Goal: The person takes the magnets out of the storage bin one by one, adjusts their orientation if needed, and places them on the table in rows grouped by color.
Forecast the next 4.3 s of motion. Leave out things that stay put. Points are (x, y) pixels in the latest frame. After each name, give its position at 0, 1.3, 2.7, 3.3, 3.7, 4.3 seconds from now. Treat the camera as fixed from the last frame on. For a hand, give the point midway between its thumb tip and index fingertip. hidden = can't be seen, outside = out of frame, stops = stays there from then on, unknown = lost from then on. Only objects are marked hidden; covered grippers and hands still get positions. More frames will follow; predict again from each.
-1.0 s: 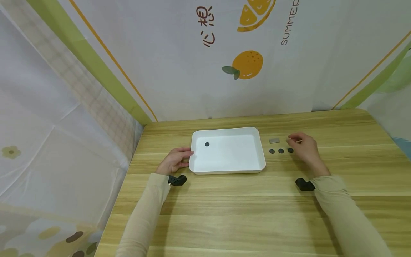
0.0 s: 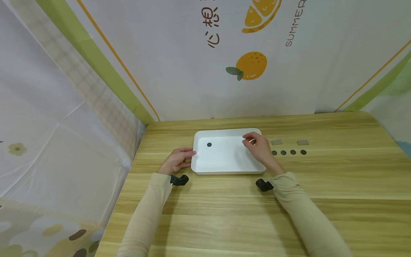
round dark magnet: (209, 145) (209, 145) (211, 147) (213, 151) stops
right hand: (241, 140) (212, 149) (207, 149) (210, 152) stops

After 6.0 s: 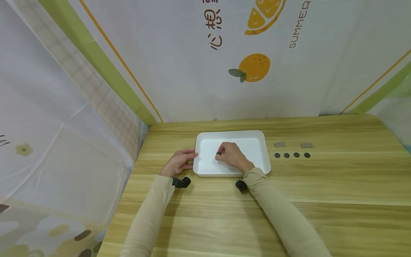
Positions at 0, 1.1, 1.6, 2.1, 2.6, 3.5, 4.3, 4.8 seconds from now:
round dark magnet: (219, 153) (226, 148) (227, 148) (232, 148) (238, 146) (250, 144) (267, 142) (284, 142)
right hand: (215, 156) (221, 150) (223, 150) (226, 149) (232, 148) (245, 146) (263, 143) (279, 142)

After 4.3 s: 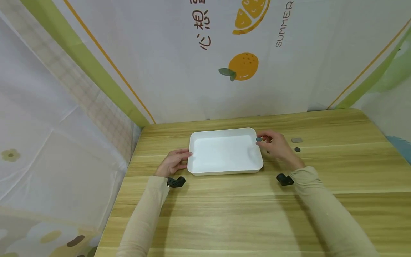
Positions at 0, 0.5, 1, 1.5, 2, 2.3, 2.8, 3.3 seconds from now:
round dark magnet: (259, 139) (275, 138) (289, 139) (300, 141) (305, 144) (306, 146) stops
right hand: (255, 140) (270, 139) (285, 138) (296, 141) (300, 145) stops

